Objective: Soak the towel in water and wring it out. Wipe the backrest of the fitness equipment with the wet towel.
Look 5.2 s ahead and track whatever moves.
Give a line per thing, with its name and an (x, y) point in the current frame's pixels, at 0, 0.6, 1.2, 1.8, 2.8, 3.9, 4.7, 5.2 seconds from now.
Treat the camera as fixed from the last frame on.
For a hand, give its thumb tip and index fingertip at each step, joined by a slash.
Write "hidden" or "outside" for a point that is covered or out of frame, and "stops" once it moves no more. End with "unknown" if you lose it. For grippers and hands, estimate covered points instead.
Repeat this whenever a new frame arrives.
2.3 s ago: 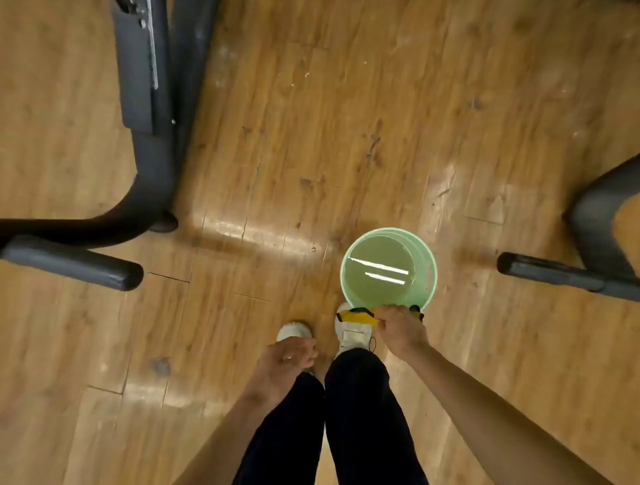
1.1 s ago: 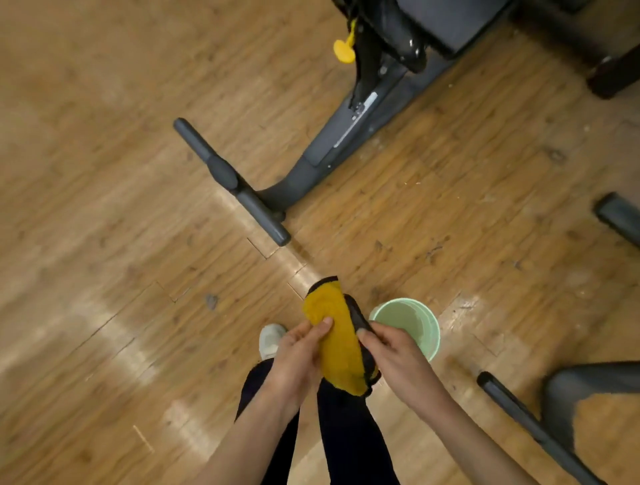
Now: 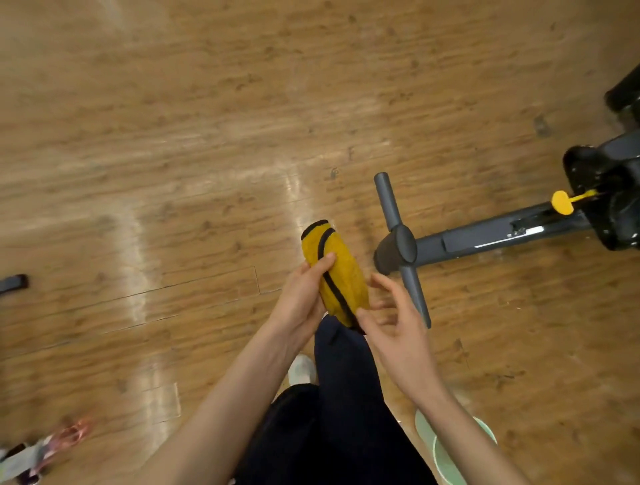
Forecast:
yellow towel with black trim: (336, 275) (314, 118) outside outside outside outside outside outside
left hand: (334, 256)/(346, 258) (314, 123)/(324, 111) outside outside outside outside outside outside
right hand: (357, 310)/(359, 280) (319, 97)/(313, 92) outside outside outside outside outside outside

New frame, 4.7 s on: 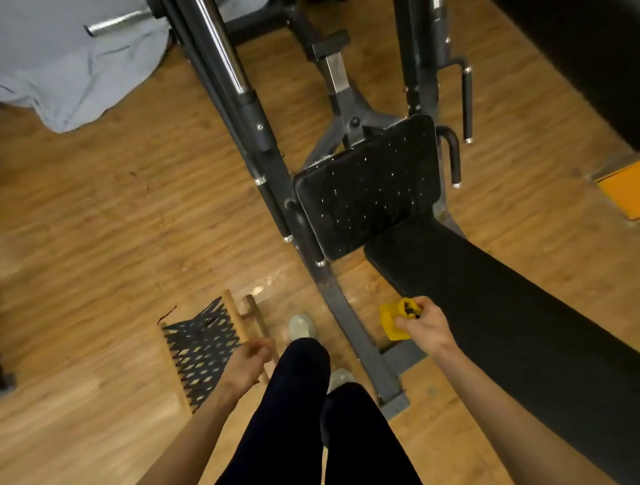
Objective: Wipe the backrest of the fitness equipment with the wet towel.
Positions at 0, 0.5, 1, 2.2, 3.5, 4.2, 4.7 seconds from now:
yellow towel with black trim: (399, 318) (364, 218) (332, 155) (335, 156) (312, 201) (309, 192) (315, 192)
left hand: (267, 350)/(276, 350) (294, 240)/(300, 237) (304, 197)/(300, 185) (300, 190)/(292, 178) (302, 209)/(291, 196) (301, 210)/(292, 197) (308, 202)/(299, 187)
right hand: (397, 323)/(405, 310) (360, 219)/(365, 207) (333, 164)/(326, 144) (330, 156)/(329, 151) (310, 212)/(305, 203) (307, 205)/(303, 195) (313, 203)/(307, 195)

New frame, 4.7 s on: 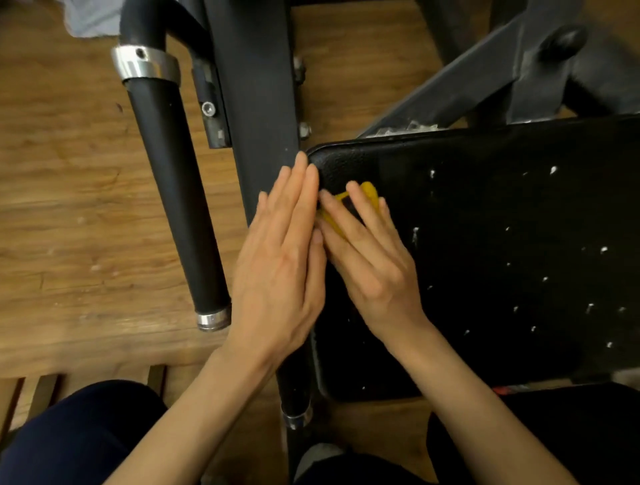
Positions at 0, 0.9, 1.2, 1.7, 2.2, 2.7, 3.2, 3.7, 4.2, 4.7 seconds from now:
yellow towel with black trim: (350, 206) (439, 199) (366, 223) (426, 173) (527, 143) (536, 151) (564, 100) (484, 114) (541, 112) outside
left hand: (311, 229)/(302, 169) (313, 238)/(313, 175) (311, 239)/(311, 177) (315, 238)/(313, 175) (352, 227)/(353, 153) (427, 171)/(430, 107) (447, 160)/(443, 111) (444, 163)/(442, 114) (445, 164)/(442, 116) (492, 162)/(504, 109)
right hand: (332, 239)/(323, 207) (419, 226)/(426, 195) (350, 251)/(351, 222) (418, 197)/(419, 163) (499, 152)/(516, 115) (511, 163)/(538, 128) (562, 96)/(562, 76) (476, 98)/(464, 110) (553, 113)/(541, 99) outside

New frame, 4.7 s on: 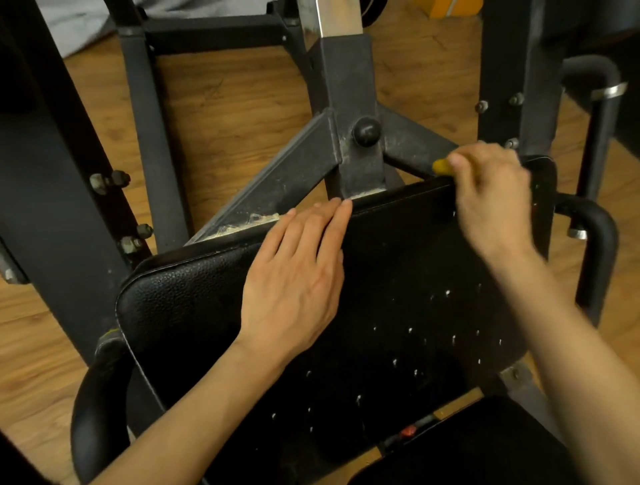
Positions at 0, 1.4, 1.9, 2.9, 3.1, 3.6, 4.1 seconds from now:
yellow towel with black trim: (450, 167) (407, 276) (396, 228) (461, 250) (490, 202) (516, 161) (475, 166)
left hand: (332, 247)/(331, 197) (329, 245)/(330, 192) (330, 247)/(332, 191) (419, 235)/(428, 180) (418, 237)/(426, 180) (433, 218)/(431, 168) (431, 221)/(429, 168)
right hand: (460, 152)/(454, 149) (385, 299)/(395, 269) (374, 249)/(380, 213) (437, 270)/(455, 241) (474, 212)/(493, 185) (505, 160)/(507, 143) (478, 158)/(466, 157)

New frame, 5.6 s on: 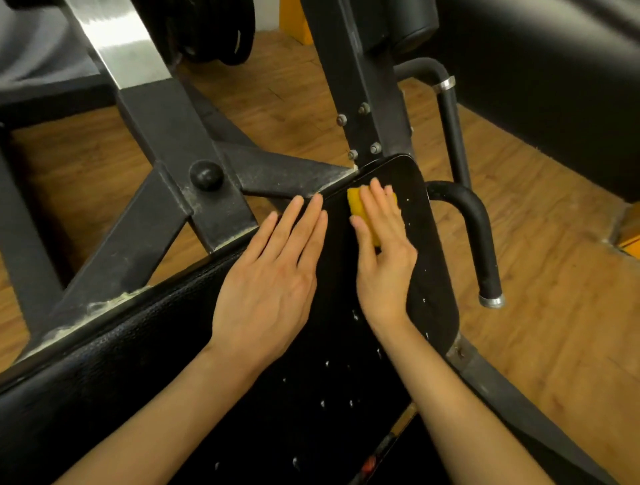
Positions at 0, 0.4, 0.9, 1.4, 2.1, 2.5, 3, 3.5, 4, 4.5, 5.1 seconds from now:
yellow towel with black trim: (367, 210) (372, 207) (425, 186) (417, 228) (427, 227) (414, 277) (379, 297) (404, 276) (442, 272) (456, 291) (442, 322)
left hand: (309, 255)/(317, 200) (314, 263)/(322, 207) (317, 266)/(322, 212) (318, 271)/(327, 218) (322, 273)/(332, 222) (325, 275)/(334, 223) (325, 277)/(333, 225) (325, 278)/(336, 228) (327, 285)/(342, 236) (328, 289)/(344, 238) (330, 291)/(350, 241)
right hand: (355, 218)/(364, 188) (371, 216)/(380, 187) (422, 183)/(437, 167) (412, 231)/(424, 213) (427, 225)/(436, 212) (402, 277)/(420, 261) (364, 304)/(382, 280) (399, 279)/(415, 262) (438, 270)/(450, 260) (454, 288)/(463, 280) (436, 323)/(451, 311)

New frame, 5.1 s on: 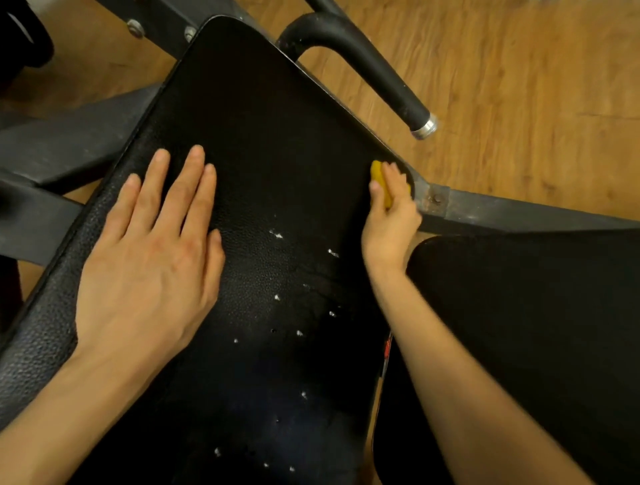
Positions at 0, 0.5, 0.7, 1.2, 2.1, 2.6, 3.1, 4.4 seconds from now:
yellow towel with black trim: (385, 182) (379, 212) (378, 211) (390, 211) (369, 277) (359, 255) (354, 207) (308, 237)
left hand: (216, 229)/(201, 160) (215, 232)/(200, 162) (219, 231)/(203, 162) (216, 232)/(204, 163) (178, 279)/(184, 204) (176, 276)/(182, 204) (175, 277)/(180, 206) (169, 268)/(170, 199)
right hand: (378, 187)/(388, 166) (371, 214)/(384, 190) (374, 212)/(387, 187) (385, 229)/(404, 196) (364, 305)/(402, 257) (363, 268)/(372, 234) (355, 215)/(362, 190) (291, 243)/(304, 215)

